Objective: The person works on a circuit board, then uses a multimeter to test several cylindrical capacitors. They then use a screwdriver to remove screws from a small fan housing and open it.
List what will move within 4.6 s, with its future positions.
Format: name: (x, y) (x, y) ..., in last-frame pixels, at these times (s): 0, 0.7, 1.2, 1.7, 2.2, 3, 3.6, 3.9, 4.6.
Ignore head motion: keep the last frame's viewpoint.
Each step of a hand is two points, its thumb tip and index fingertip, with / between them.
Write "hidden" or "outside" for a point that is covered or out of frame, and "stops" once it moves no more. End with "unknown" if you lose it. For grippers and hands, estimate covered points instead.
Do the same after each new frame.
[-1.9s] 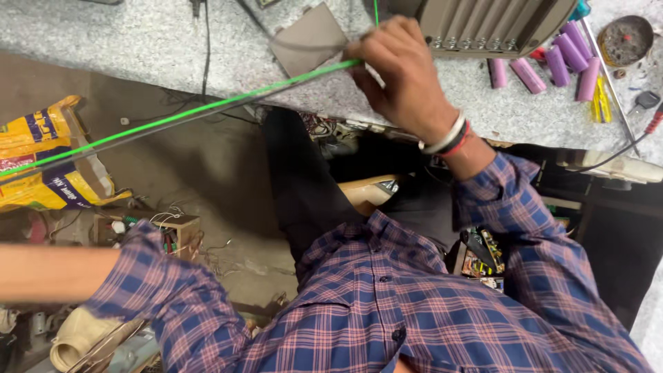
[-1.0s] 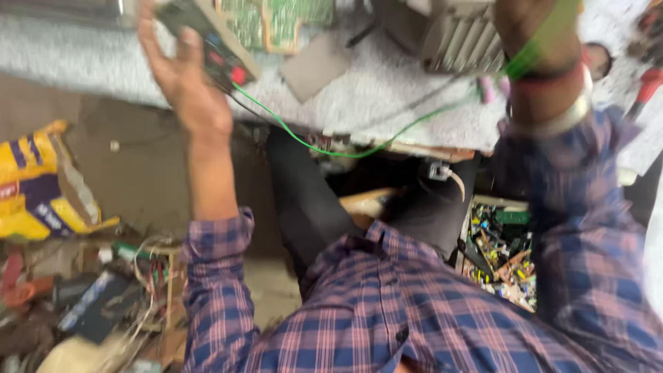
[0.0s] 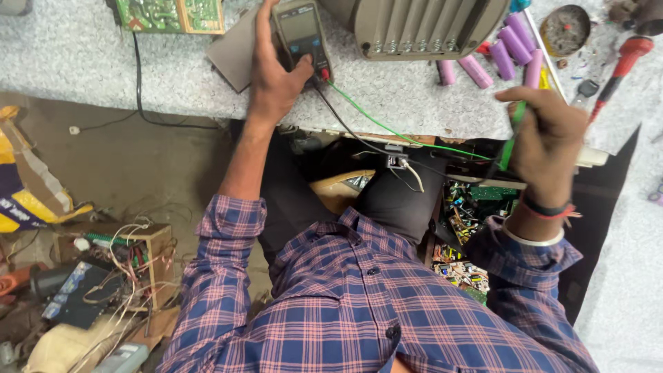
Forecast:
red test probe with green lead: hidden hidden hidden hidden hidden hidden (408, 132) (360, 107) (383, 105)
black test probe with black lead: hidden hidden hidden hidden hidden (588, 169) (420, 228) (468, 179) (441, 101)
pink cylindrical cell: (446, 72) (446, 72) (446, 72) (446, 72) (446, 72) (446, 72) (446, 72) (446, 72) (444, 86)
left hand: (310, 59)/(277, 0) (323, 57)/(291, 2) (314, 49)/(269, 11) (391, 157)/(400, 160) (446, 173)/(445, 170) (372, 130)/(366, 148) (405, 119)/(427, 134) (356, 100)/(380, 112) (378, 98)/(383, 91)
right hand: (520, 106)/(507, 105) (432, 108)/(419, 99) (437, 114)/(427, 106) (461, 135)/(468, 133) (457, 141)/(474, 128) (565, 131)/(570, 147) (378, 214)/(397, 195) (430, 165)/(465, 147) (433, 67)/(444, 60)

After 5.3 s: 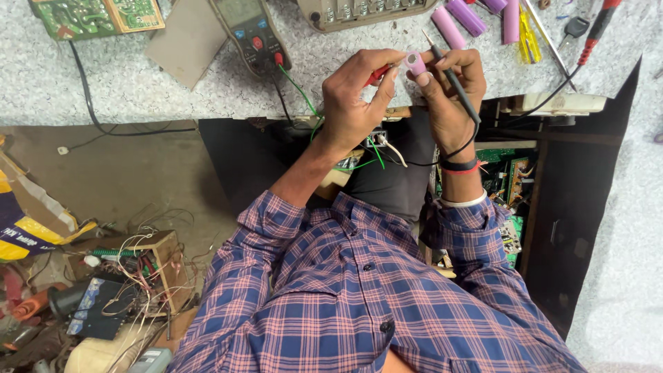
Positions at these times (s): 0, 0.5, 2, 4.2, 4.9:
red test probe with green lead: (379, 75) hidden (357, 117) (355, 101) (361, 114)
black test probe with black lead: (454, 81) (449, 93) (468, 96) (494, 36) (445, 112)
pink cylindrical cell: (415, 64) (408, 83) (390, 76) hidden hidden
pink cylindrical cell: (449, 29) (449, 29) (449, 29) (449, 29) (406, 70)
left hand: (400, 70)/(401, 53) (394, 89)/(414, 70) (361, 99)/(372, 91) (357, 61)/(366, 65) (384, 84)/(401, 49)
right hand: (421, 76)/(442, 65) (414, 88)/(437, 78) (444, 68)/(437, 55) outside (405, 79)/(414, 64)

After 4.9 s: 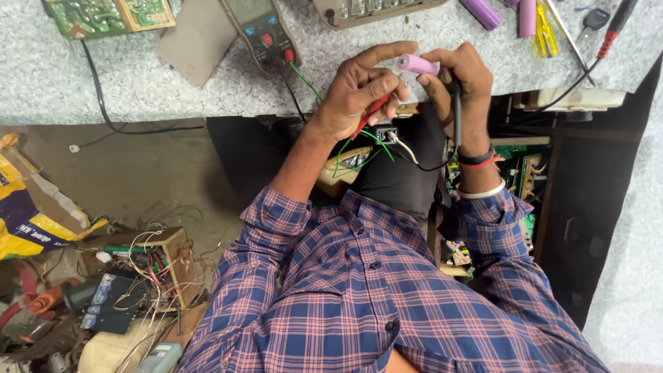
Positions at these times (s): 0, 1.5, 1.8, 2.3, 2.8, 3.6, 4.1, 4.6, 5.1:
red test probe with green lead: (371, 111) (365, 111) (366, 114) (362, 121) (362, 118) (359, 113) (363, 112) (367, 108) (355, 111)
black test probe with black lead: (457, 109) (469, 109) (466, 111) (463, 114) (465, 116) (481, 111) (487, 97) (487, 98) (517, 75)
pink cylindrical cell: (418, 65) (413, 67) (411, 72) (408, 77) (408, 82) (403, 69) (407, 71) (409, 68) outside
left hand: (394, 80)/(412, 44) (377, 75)/(401, 54) (386, 78)/(412, 53) (389, 86)/(414, 61) (387, 88)/(410, 58) (368, 71)/(392, 61) (372, 71)/(396, 61) (374, 69)/(399, 58) (368, 56)/(394, 35)
right hand: (416, 74)/(425, 59) (457, 69)/(452, 38) (428, 77)/(432, 62) (422, 81)/(429, 67) (423, 82)/(428, 71) (451, 81)/(457, 66) (453, 76)/(458, 75) (455, 69)/(460, 68) (497, 16)/(509, 10)

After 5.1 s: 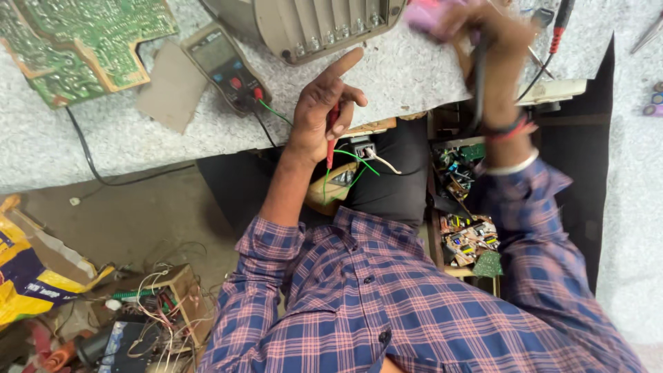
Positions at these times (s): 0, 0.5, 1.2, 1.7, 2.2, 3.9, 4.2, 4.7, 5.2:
red test probe with green lead: (333, 133) (339, 120) (349, 128) (345, 130) (340, 122) (336, 116) (338, 114) (339, 120) (348, 127)
black test probe with black lead: (480, 78) (462, 48) (431, 118) (433, 122) (469, 96) hidden hidden (466, 43) (427, 121)
purple cylindrical cell: (428, 21) (424, 19) (383, 86) (384, 88) (376, 80) hidden hidden hidden hidden
purple cylindrical cell: (452, 8) (452, 8) (452, 8) (452, 8) (452, 8) (452, 8) (452, 8) (450, 4) (375, 92)
left hand: (336, 81)/(359, 57) (337, 94)/(360, 66) (368, 98)/(381, 74) (364, 100)/(381, 76) (345, 92)/(360, 74) (337, 83)/(350, 68) (337, 84)/(345, 77) (346, 88)/(355, 65) (366, 98)/(380, 73)
right hand: (450, 27)/(460, 20) (429, 18)/(459, 10) (392, 94)/(411, 92) (400, 94)/(412, 94) (466, 61)/(424, 42) unknown

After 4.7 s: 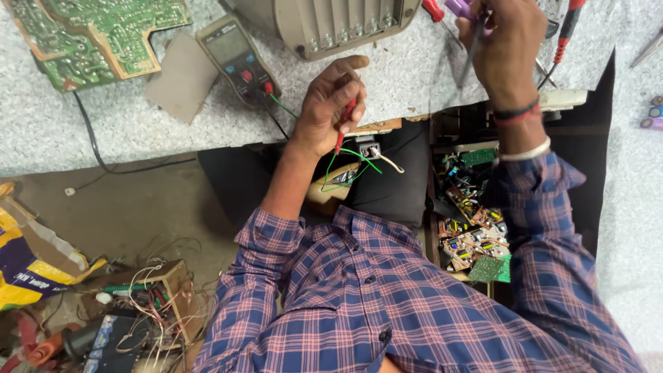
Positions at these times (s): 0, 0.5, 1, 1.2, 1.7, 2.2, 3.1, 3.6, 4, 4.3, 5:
black test probe with black lead: (471, 50) (431, 124) (435, 124) (434, 123) (454, 107) (462, 99) (479, 79) (478, 29) (457, 34) (446, 109) (432, 121)
purple cylindrical cell: (461, 9) (385, 90) (385, 89) (385, 89) (377, 74) (372, 74) (436, 18) hidden hidden hidden hidden
purple cylindrical cell: outside outside outside outside outside outside outside outside outside (407, 77) (390, 89)
left hand: (353, 87)/(363, 65) (373, 99)/(388, 74) (369, 100)/(385, 77) (369, 100)/(383, 80) (351, 88)/(364, 67) (359, 84)/(373, 60) (352, 86)/(368, 59) (351, 84)/(363, 62) (354, 82)/(362, 44) (368, 90)/(374, 48) (374, 96)/(389, 76)
right hand: (461, 26)/(474, 23) (395, 98)/(411, 88) (396, 98)/(412, 90) (396, 98)/(411, 88) (433, 83)/(429, 63) (439, 73)/(429, 65) (473, 22)/(464, 27) outside outside (412, 80)/(434, 75) (397, 96)/(418, 87)

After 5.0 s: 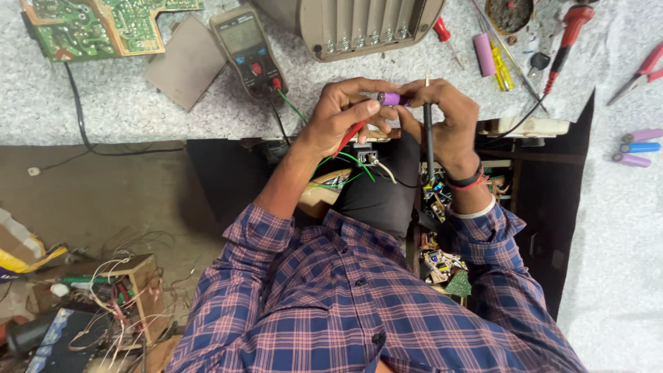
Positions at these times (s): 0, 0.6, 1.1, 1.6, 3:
red test probe with green lead: (351, 133) (344, 120) (355, 118) (353, 117) (344, 119)
black test probe with black lead: (428, 135) (447, 117) (459, 112) (459, 111) (516, 61)
purple cylindrical cell: (393, 99) (380, 81) (391, 78) (390, 75) hidden
left hand: (374, 105)/(390, 88) (346, 92)/(360, 70) (358, 86)/(373, 66) (357, 85)/(372, 65) (350, 86)/(364, 58)
right hand: (397, 108)/(418, 101) (427, 92)/(422, 85) (439, 86)/(432, 83) (455, 84)/(438, 74) (509, 38)/(517, 38)

